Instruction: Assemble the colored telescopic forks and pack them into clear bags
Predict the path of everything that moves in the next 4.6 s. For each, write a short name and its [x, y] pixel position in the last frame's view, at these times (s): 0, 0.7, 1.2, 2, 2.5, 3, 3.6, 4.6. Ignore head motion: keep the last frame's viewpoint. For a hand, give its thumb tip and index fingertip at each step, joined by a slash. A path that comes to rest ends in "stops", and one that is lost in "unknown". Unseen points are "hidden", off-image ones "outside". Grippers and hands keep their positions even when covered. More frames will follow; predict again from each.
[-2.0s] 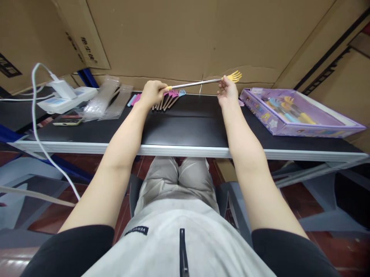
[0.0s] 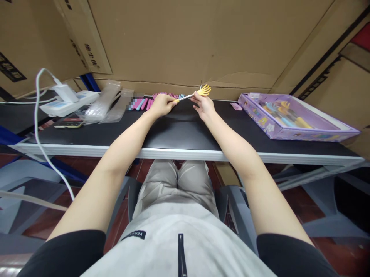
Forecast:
yellow telescopic fork: [186, 98] [186, 98] [191, 92] [199, 95] [189, 96] [188, 103] [185, 101] [184, 110]
left hand: [178, 103]/[173, 108] [180, 104]/[174, 108] [170, 101]/[165, 103] [161, 102]/[155, 107] [183, 105]/[178, 108] [187, 107]/[183, 113] [185, 103]/[182, 109] [186, 114]/[186, 119]
right hand: [191, 84]/[194, 94] [191, 82]/[194, 93] [217, 78]/[215, 86] [239, 87]/[235, 89] [195, 80]/[197, 92] [192, 86]/[195, 95] [188, 94]/[190, 98] [183, 108]/[184, 107]

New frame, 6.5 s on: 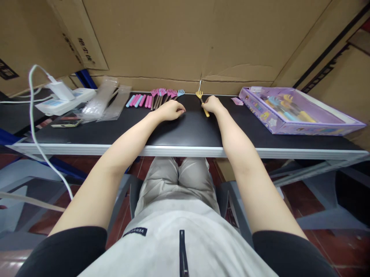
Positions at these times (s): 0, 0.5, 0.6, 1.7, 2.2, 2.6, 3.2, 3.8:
clear plastic bag: [100, 98] [100, 98] [100, 98] [100, 98] [100, 98] [102, 99] [119, 82] [131, 70]
left hand: [181, 112]/[186, 113] [180, 112]/[185, 112] [181, 112]/[185, 113] [137, 83]/[131, 88] [121, 105]/[94, 92] [144, 95]/[129, 90] unknown
right hand: [203, 107]/[202, 105] [214, 109]/[213, 104] [213, 108]/[212, 104] stops

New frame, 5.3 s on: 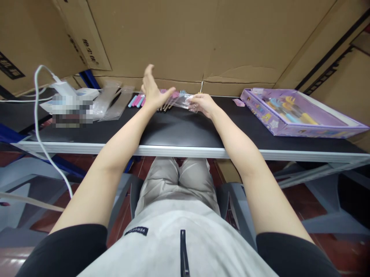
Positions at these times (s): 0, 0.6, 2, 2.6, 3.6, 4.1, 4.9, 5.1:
yellow telescopic fork: [205, 105] [205, 105] [205, 105] [205, 105] [201, 101] [198, 99] [198, 106] [198, 105]
clear plastic bag: [166, 99] [164, 105] [162, 107] [158, 108] [154, 108] [149, 105] [152, 106] [152, 106]
left hand: [173, 91]/[156, 67] [187, 115]/[185, 105] [186, 116]/[185, 106] [181, 115]/[180, 106] [178, 114]/[177, 106] [173, 113]/[172, 103] stops
right hand: [184, 100]/[188, 99] [181, 105]/[187, 104] [182, 110]/[184, 106] [193, 105]/[192, 102] unknown

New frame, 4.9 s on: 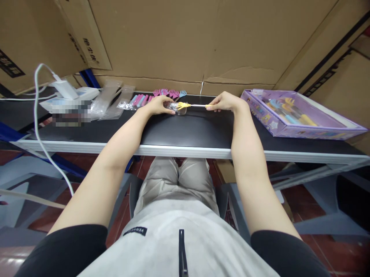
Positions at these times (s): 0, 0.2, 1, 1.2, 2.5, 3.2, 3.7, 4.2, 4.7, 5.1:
yellow telescopic fork: [198, 106] [198, 106] [198, 106] [197, 106] [193, 108] [187, 108] [187, 106] [183, 106] [182, 105] [178, 106]
clear plastic bag: [152, 106] [152, 106] [153, 106] [153, 107] [157, 107] [156, 108] [157, 104] [157, 105] [156, 106] [160, 107]
left hand: [174, 114]/[174, 105] [174, 114]/[174, 104] [174, 114]/[174, 105] [175, 114]/[175, 105] [179, 116]/[179, 106] [179, 116]/[179, 104] [171, 112]/[171, 105] [170, 110]/[172, 108] [168, 108]/[168, 107] [171, 111]/[172, 109]
right hand: [202, 110]/[207, 110] [203, 111]/[208, 111] [204, 109]/[207, 107] [203, 109]/[205, 107] [200, 112]/[202, 110] [193, 112]/[196, 110] [194, 111]/[197, 108] [193, 113]/[194, 109] [196, 111]/[198, 108] [190, 110]/[194, 106]

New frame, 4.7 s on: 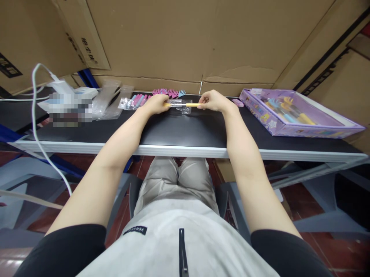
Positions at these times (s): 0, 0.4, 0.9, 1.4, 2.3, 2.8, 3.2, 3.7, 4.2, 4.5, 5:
yellow telescopic fork: [181, 105] [178, 106] [175, 105] [173, 102] [173, 98] [169, 101] [167, 101] [167, 101] [165, 102] [165, 102] [172, 106]
clear plastic bag: [155, 105] [159, 107] [156, 105] [156, 104] [157, 99] [159, 101] [161, 101] [162, 102] [161, 102] [161, 100] [171, 105]
left hand: [167, 107]/[168, 106] [170, 110]/[171, 108] [168, 108]/[169, 107] [169, 106]/[169, 102] [159, 102]/[161, 99] [162, 103]/[164, 102] [163, 103]/[166, 103] [163, 104]/[165, 104] [164, 105]/[167, 105] [165, 104]/[170, 102] [171, 107]/[176, 106]
right hand: [195, 110]/[197, 107] [189, 110]/[194, 106] [191, 110]/[195, 106] [193, 102]/[197, 100] [192, 95]/[202, 93] [189, 104]/[197, 99] [189, 105]/[195, 101] [188, 104]/[193, 101] [188, 110]/[193, 108] [186, 117]/[191, 113] [182, 96]/[192, 101]

